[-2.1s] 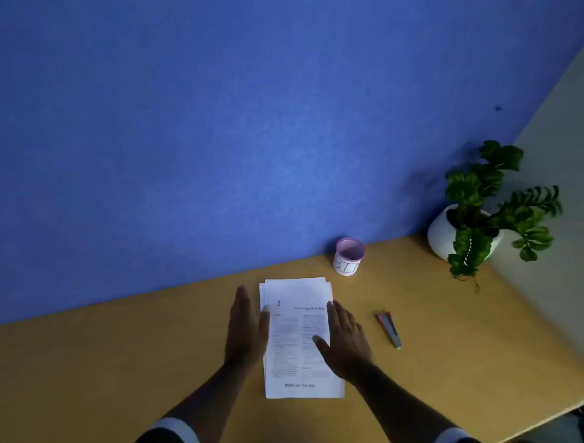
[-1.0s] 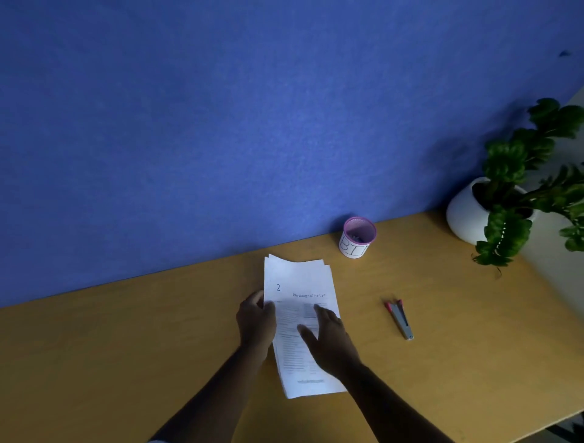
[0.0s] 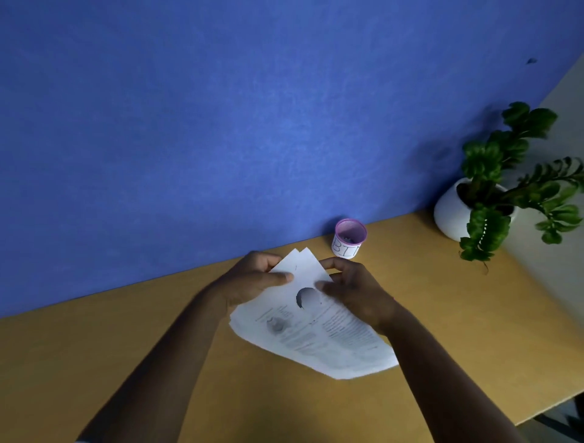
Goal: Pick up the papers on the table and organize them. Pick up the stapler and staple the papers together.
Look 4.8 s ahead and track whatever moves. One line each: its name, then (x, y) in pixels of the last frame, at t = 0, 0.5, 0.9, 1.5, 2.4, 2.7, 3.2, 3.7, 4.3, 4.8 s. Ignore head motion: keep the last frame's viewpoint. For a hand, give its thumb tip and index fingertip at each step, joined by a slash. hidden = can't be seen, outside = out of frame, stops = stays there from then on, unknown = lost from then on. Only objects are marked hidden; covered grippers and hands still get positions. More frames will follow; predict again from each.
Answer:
stack of printed white papers: (308, 324) (296, 355) (299, 353) (313, 362) (310, 400) (311, 405) (319, 393) (320, 351) (320, 396) (312, 392)
small silver and red stapler: (390, 312) (389, 308) (388, 307) (347, 297) (335, 345) (339, 348) (343, 350) (345, 347) (354, 337) (355, 341)
left hand: (292, 274)/(295, 276) (282, 300)/(286, 303) (281, 295)/(289, 301) (297, 302)/(306, 304) (305, 323)/(317, 327) (310, 330)/(325, 327) (309, 315)/(318, 324) (308, 315)/(320, 315) (321, 317)/(325, 324) (322, 317)/(321, 334)
right hand: (316, 282)/(313, 273) (386, 299)/(401, 300) (383, 303)/(393, 305) (351, 303)/(361, 292) (347, 352)/(334, 333) (331, 349)/(333, 344) (338, 356)/(333, 349) (340, 351)/(338, 342) (354, 339)/(349, 322) (355, 342)/(345, 321)

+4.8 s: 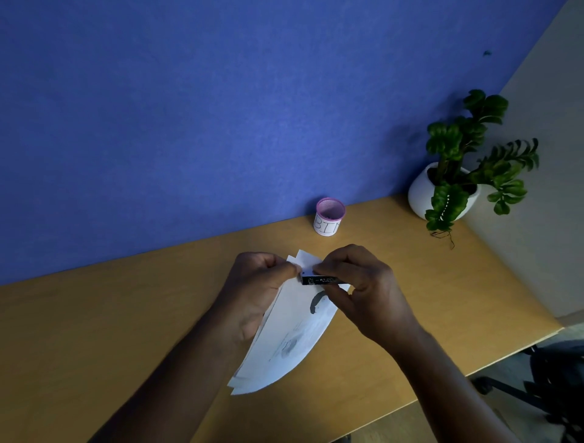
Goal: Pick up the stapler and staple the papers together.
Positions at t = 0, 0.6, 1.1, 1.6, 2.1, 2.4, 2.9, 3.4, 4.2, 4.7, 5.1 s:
stack of printed white papers: (287, 326) (301, 319) (306, 273) (304, 274) (300, 247) (300, 241) (304, 236) (303, 234) (305, 248) (307, 269) (296, 320)
small silver and red stapler: (324, 279) (332, 278) (319, 275) (317, 271) (313, 270) (308, 264) (305, 266) (305, 265) (315, 275) (332, 265) (340, 252)
left hand: (297, 264)/(296, 279) (294, 259)/(296, 269) (294, 257)/(305, 260) (293, 257)/(306, 259) (294, 256)/(306, 263) (291, 254)/(306, 261) (290, 248)/(308, 255) (289, 247)/(305, 256) (287, 244)/(303, 251) (286, 244)/(298, 256) (298, 254)/(304, 264)
right hand: (325, 284)/(316, 265) (323, 284)/(323, 278) (309, 273)/(312, 285) (307, 267)/(307, 275) (305, 270)/(307, 284) (303, 264)/(304, 281) (302, 260)/(297, 280) (304, 260)/(296, 275) (316, 257)/(296, 274) (336, 244)/(323, 260) (311, 262)/(328, 267)

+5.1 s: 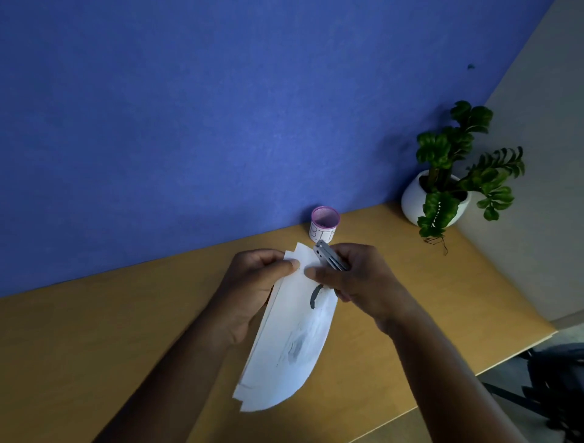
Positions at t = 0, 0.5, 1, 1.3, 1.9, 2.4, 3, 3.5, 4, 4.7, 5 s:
stack of printed white papers: (291, 329) (283, 324) (287, 318) (285, 315) (289, 305) (295, 311) (300, 320) (302, 303) (309, 301) (308, 304) (308, 309)
small silver and red stapler: (334, 259) (339, 275) (343, 274) (342, 271) (327, 270) (332, 268) (335, 261) (333, 264) stops
left hand: (293, 263)/(299, 272) (301, 272)/(302, 277) (302, 267)/(306, 273) (298, 263)/(301, 269) (300, 258)/(285, 279) (308, 255)/(308, 268) (301, 252)/(291, 274) (299, 248)/(310, 260) (297, 248)/(306, 257) (300, 247)/(310, 256) (301, 249)/(307, 264)
right hand: (305, 270)/(323, 275) (311, 271)/(327, 287) (314, 269)/(330, 284) (339, 251)/(340, 250) (315, 269)/(314, 259) (323, 270)/(323, 256) (326, 260)/(325, 243) (322, 261)/(323, 248) (316, 260)/(317, 249) (329, 258)/(325, 249) (321, 265)/(319, 249)

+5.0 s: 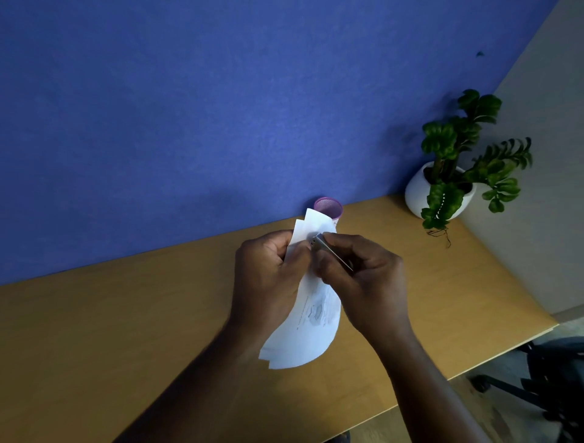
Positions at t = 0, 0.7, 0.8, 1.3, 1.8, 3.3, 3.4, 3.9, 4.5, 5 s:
stack of printed white papers: (310, 297) (312, 289) (313, 286) (315, 282) (309, 294) (309, 297) (307, 298) (304, 303) (312, 296) (320, 291)
left hand: (304, 237)/(309, 253) (304, 238)/(314, 251) (305, 238)/(313, 253) (304, 235)/(310, 256) (301, 243)/(310, 248) (313, 241)/(315, 231) (314, 241)/(314, 233) (309, 240)/(314, 232) (299, 240)/(316, 251) (300, 238)/(314, 257)
right hand: (323, 254)/(321, 238) (325, 252)/(325, 237) (324, 251)/(323, 237) (323, 246)/(325, 233) (333, 249)/(332, 233) (330, 255)/(331, 238) (330, 256)/(331, 240) (325, 262)/(326, 244) (323, 255)/(325, 240) (322, 253)/(328, 237)

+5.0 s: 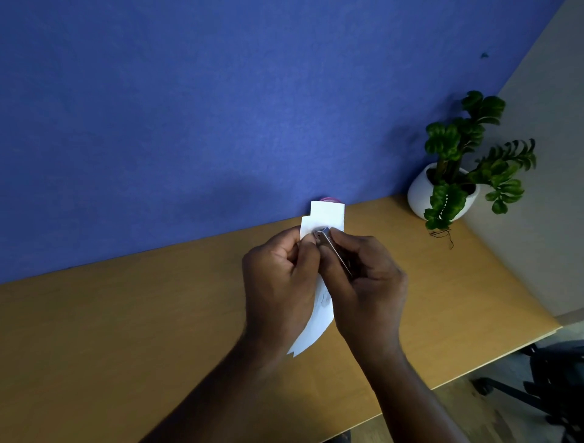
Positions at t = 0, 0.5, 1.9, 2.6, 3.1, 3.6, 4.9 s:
stack of printed white papers: (323, 289) (326, 291) (321, 289) (322, 289) (324, 292) (319, 294) (307, 290)
small silver and red stapler: (336, 251) (339, 252) (338, 250) (340, 250) (348, 248) (339, 255) (350, 251)
left hand: (304, 236)/(317, 254) (311, 236)/(325, 253) (308, 233)/(320, 241) (311, 231)/(323, 233) (310, 236)/(322, 247) (305, 241)/(317, 249) (305, 243)/(312, 248)
right hand: (326, 251)/(332, 235) (332, 250)/(340, 234) (326, 250)/(330, 232) (329, 248)/(332, 228) (335, 247)/(340, 229) (329, 253)/(335, 235) (326, 272)/(328, 241)

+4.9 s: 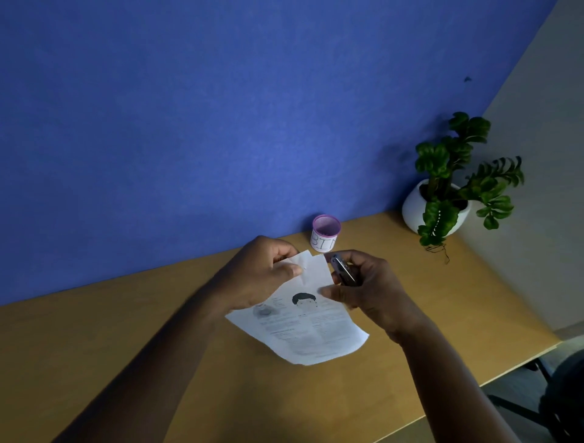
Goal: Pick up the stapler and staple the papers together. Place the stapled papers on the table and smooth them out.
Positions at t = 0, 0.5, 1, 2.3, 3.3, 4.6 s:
stack of printed white papers: (301, 312) (308, 250) (312, 343) (287, 326) stops
small silver and red stapler: (344, 271) (331, 274) (324, 296) (278, 304) (270, 304) (272, 302)
left hand: (299, 264)/(307, 269) (313, 274)/(312, 265) (282, 289)/(289, 286) (269, 318)/(264, 299) (267, 307)/(264, 293) (270, 310)/(262, 291)
right hand: (321, 294)/(322, 262) (308, 279)/(318, 268) (313, 301)/(318, 298) (274, 299)/(281, 316) (267, 298)/(273, 312) (269, 293)/(272, 308)

